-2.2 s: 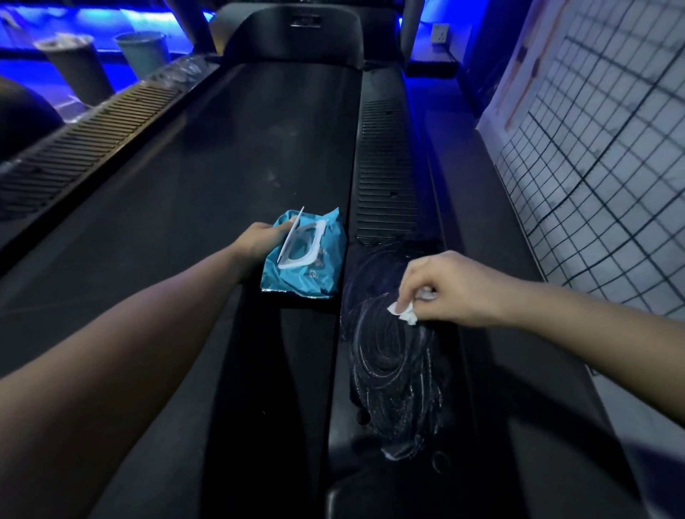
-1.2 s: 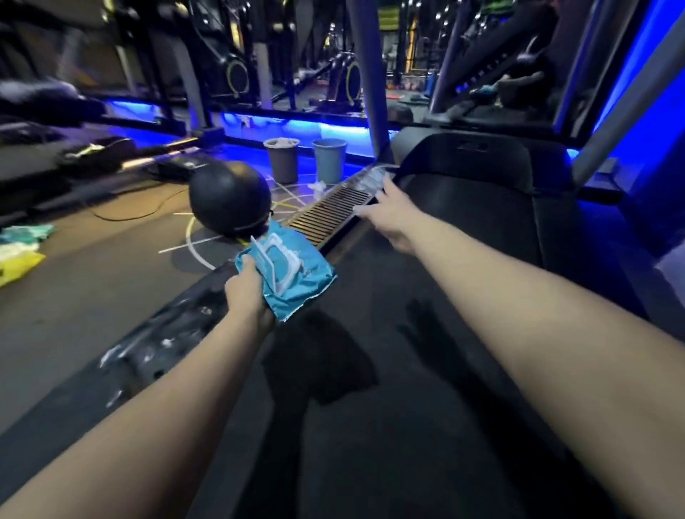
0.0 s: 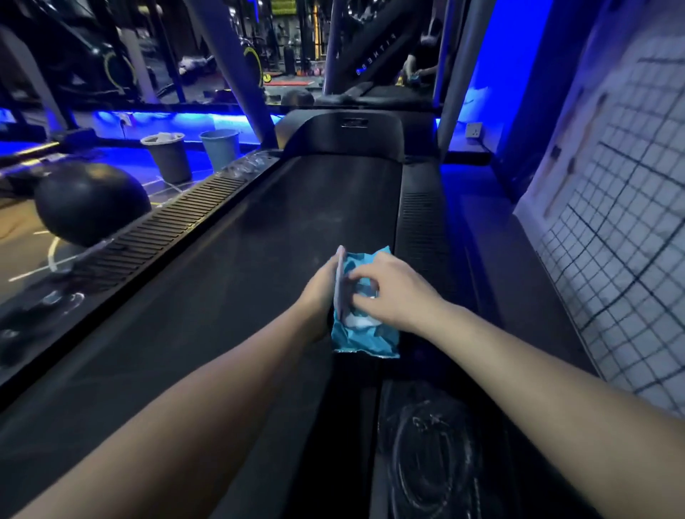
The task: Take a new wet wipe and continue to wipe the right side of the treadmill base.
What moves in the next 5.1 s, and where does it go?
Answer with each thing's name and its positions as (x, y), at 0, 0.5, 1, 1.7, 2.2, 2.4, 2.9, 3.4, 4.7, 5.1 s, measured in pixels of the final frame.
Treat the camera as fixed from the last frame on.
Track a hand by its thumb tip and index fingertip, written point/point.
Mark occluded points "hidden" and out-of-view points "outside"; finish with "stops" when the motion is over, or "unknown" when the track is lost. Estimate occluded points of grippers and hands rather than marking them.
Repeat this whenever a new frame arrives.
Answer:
teal wet wipe pack: (364, 310) (334, 311) (330, 323) (340, 321) (340, 322) (345, 323) (343, 315) (305, 296) stops
white wet wipe: hidden hidden hidden hidden hidden (343, 312) (370, 265) (423, 356) (403, 349) (412, 373)
left hand: (345, 247)/(370, 276) (309, 283)/(314, 289) (309, 301)/(311, 304) (326, 303)/(309, 291) (334, 331)/(320, 285) (330, 333)/(326, 294) (325, 324)/(327, 320) (355, 335)/(367, 299) (365, 352)/(365, 326) (368, 352)/(370, 316)
right hand: (355, 298)/(349, 295) (336, 310)/(340, 307) (321, 321)/(324, 321) (345, 309)/(343, 305) (347, 315)/(354, 318) (350, 307)/(355, 315) (401, 243)/(380, 248) (431, 378)/(427, 363) (398, 389)/(393, 347) (424, 413)/(404, 369)

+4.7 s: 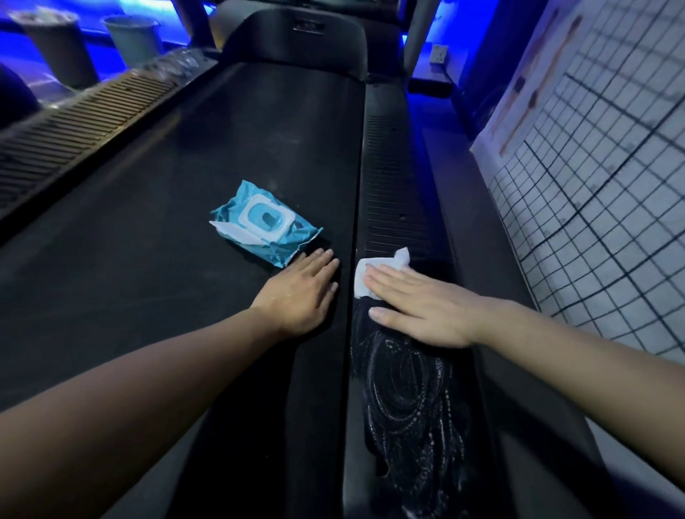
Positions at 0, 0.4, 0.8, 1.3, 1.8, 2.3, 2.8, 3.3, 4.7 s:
white wet wipe: (379, 274) (388, 298) (386, 274) (399, 336) (421, 323) (432, 325) (432, 415) (417, 464) (399, 357)
left hand: (335, 280)/(333, 254) (338, 280)/(339, 244) (337, 283)/(337, 248) (339, 283)/(338, 250) (341, 281)/(336, 252) (351, 292)/(343, 251) (345, 285)/(345, 254) stops
right hand: (376, 313)/(365, 274) (402, 335)/(378, 295) (398, 310)/(375, 276) (433, 381)/(391, 337) (452, 369)/(413, 324) (463, 357)/(424, 325) (462, 443)/(423, 412) (458, 512)/(404, 478) (417, 399)/(373, 365)

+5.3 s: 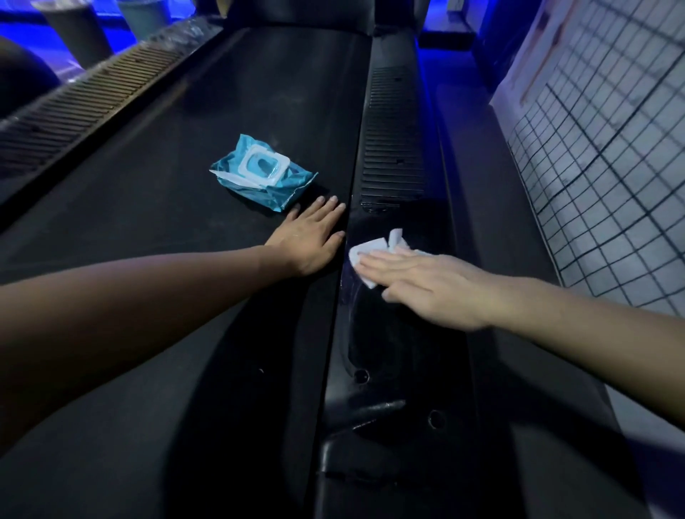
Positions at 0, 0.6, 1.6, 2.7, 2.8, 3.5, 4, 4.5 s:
white wet wipe: (375, 258) (382, 251) (420, 206) (411, 228) (412, 226) (447, 335) (439, 316) (428, 352)
right hand: (384, 291)/(357, 265) (396, 270)/(366, 261) (427, 229)/(406, 212) (411, 235)/(399, 233) (406, 226)/(391, 231) (431, 302)/(421, 296) (446, 293)/(428, 264) (447, 384)/(416, 358)

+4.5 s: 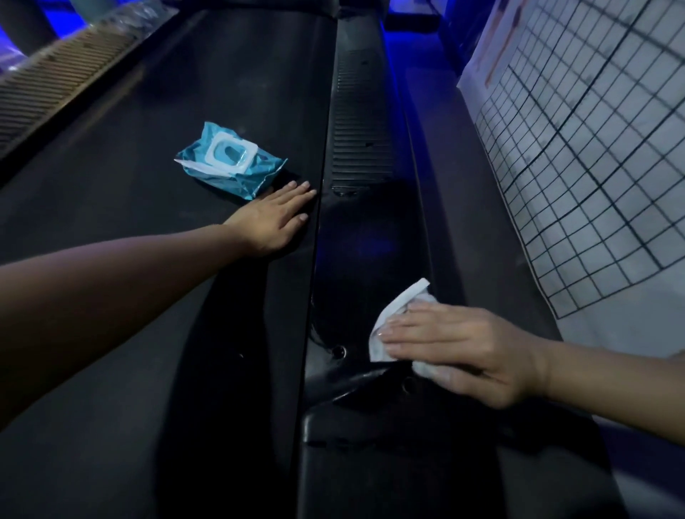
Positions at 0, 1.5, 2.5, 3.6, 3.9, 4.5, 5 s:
teal wet wipe pack: (230, 161) (230, 161) (230, 161) (230, 161) (229, 159) (240, 150) (276, 136)
white wet wipe: (400, 325) (419, 295) (409, 202) (350, 217) (348, 206) (334, 184) (352, 161)
left hand: (305, 218)/(311, 192) (305, 214)/(312, 187) (303, 214)/(309, 186) (237, 192)/(223, 196) (238, 164)/(228, 196) (251, 161)/(244, 161) (268, 147)/(274, 143)
right hand: (419, 353)/(390, 331) (436, 331)/(410, 294) (392, 206)/(380, 201) (348, 230)/(323, 212) (344, 216)/(323, 200) (328, 181)/(318, 177) (354, 149)/(342, 151)

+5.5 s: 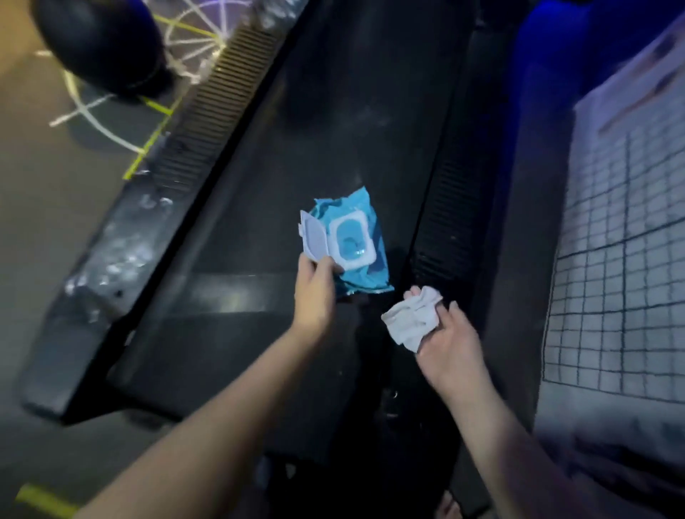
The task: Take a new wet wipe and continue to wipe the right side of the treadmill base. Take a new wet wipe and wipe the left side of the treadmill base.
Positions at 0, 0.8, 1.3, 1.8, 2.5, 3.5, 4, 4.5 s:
teal wet wipe pack: (349, 242) hidden hidden hidden hidden outside outside outside
white wet wipe: (413, 318) hidden hidden hidden outside outside outside outside

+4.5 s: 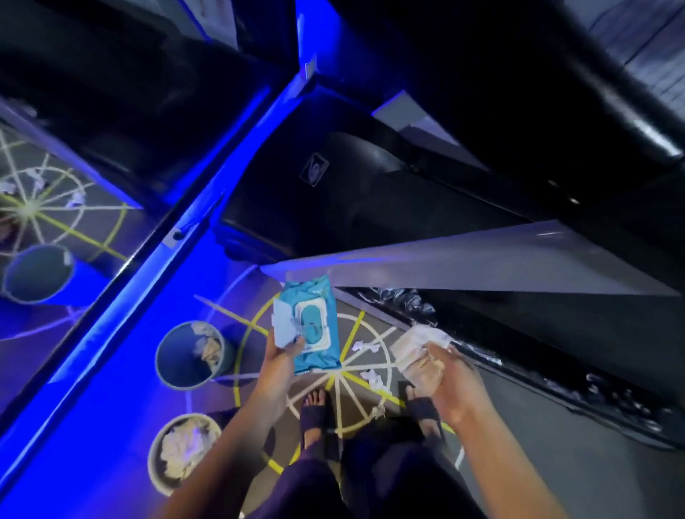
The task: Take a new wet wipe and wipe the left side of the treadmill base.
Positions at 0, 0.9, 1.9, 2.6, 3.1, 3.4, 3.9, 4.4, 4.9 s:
teal wet wipe pack: (308, 325) (324, 334) (347, 318) (357, 344) (359, 341) (343, 326) (340, 313) (347, 318) (342, 315)
white wet wipe: (420, 352) (377, 341) (390, 313) (399, 331) (404, 320) (391, 302) (364, 278) (367, 286) (369, 279)
left hand: (304, 341)/(298, 325) (324, 346)/(321, 344) (345, 329)/(338, 320) (352, 347)/(353, 344) (355, 347)/(353, 338) (341, 333)/(339, 326) (340, 319)/(337, 314) (348, 326)/(345, 320) (342, 323)/(335, 316)
right hand: (425, 348)/(421, 342) (380, 335)/(377, 333) (392, 309)/(389, 307) (404, 328)/(399, 329) (402, 316)/(403, 324) (393, 306)/(389, 300) (371, 288)/(362, 283) (373, 297)/(368, 288) (377, 293)/(368, 281)

